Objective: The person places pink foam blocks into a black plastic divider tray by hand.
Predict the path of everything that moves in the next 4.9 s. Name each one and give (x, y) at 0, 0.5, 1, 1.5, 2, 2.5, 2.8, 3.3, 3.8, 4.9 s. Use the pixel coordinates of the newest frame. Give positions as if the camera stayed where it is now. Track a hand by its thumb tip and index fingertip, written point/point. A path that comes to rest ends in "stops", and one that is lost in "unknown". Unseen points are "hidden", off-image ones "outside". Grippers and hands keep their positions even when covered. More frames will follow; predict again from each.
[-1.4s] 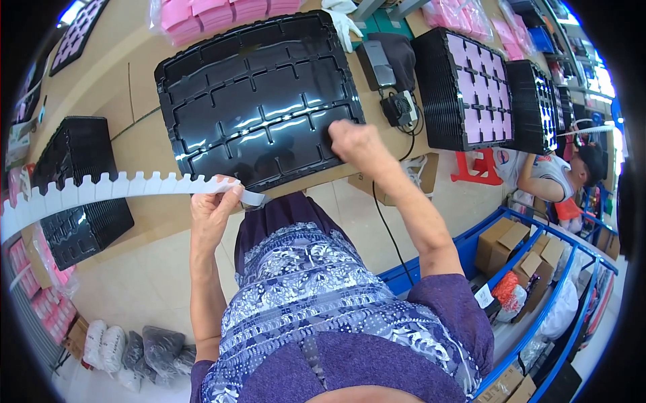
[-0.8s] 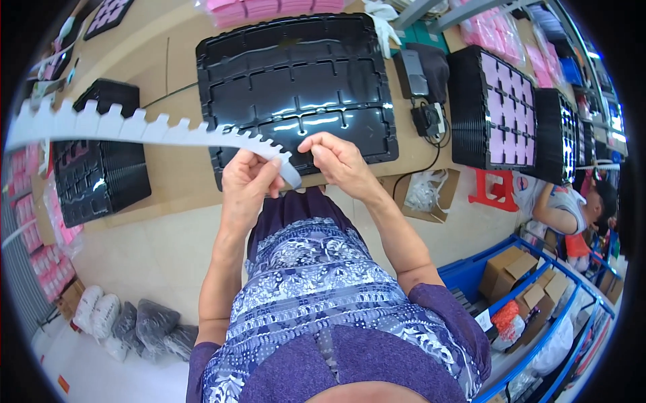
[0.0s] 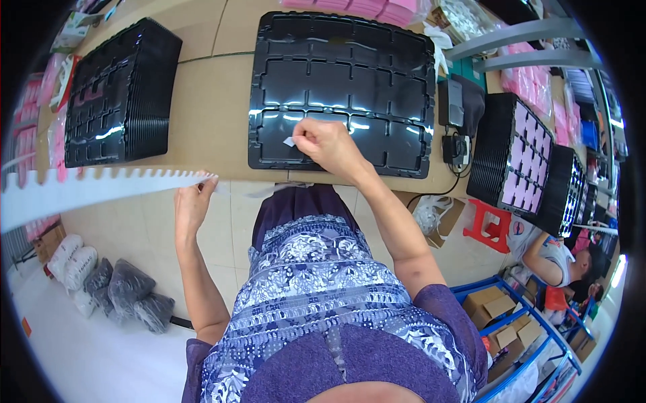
long white notched tape strip: (106, 185) (132, 161) (164, 110) (114, 157) (59, 103) stops
pink slotted foam sheet: hidden hidden hidden hidden outside outside outside outside outside (352, 38)
small white tape backing scrap: (290, 142) (282, 136) (378, 160) (453, 187) hidden hidden hidden hidden hidden hidden
left hand: (216, 176)/(213, 180) (259, 167)/(254, 171) (260, 170)/(257, 173) (197, 178)/(188, 183) (306, 24)/(304, 21) outside outside outside outside (268, 91)/(274, 86)
right hand: (299, 138)/(302, 140) (287, 133)/(294, 131) (281, 147)/(282, 143) (446, 180)/(450, 179) (457, 183)/(457, 187) outside outside outside outside (422, 101)/(423, 90)

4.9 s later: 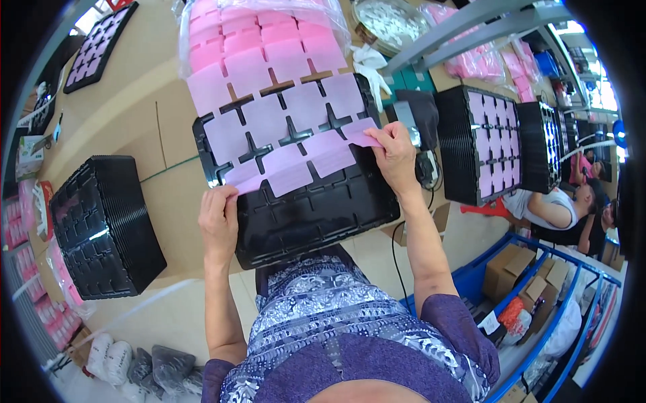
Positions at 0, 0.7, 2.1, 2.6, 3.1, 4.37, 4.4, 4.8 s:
pink slotted foam sheet: (283, 126) (305, 173) (306, 191) (305, 192) (306, 191) (306, 192) (306, 192) (301, 169)
left hand: (231, 197)/(234, 192) (242, 230)/(247, 225) (249, 249)/(254, 242) (250, 251)/(255, 244) (247, 251)/(254, 243) (241, 193)/(238, 184) (240, 191)/(238, 184) (215, 122)/(214, 117)
right hand: (374, 143)/(371, 133) (382, 172)/(379, 167) (382, 187)/(387, 188) (381, 188)/(387, 188) (379, 189)/(385, 188) (360, 154)/(360, 147) (359, 153)/(360, 146) (344, 98)/(351, 93)

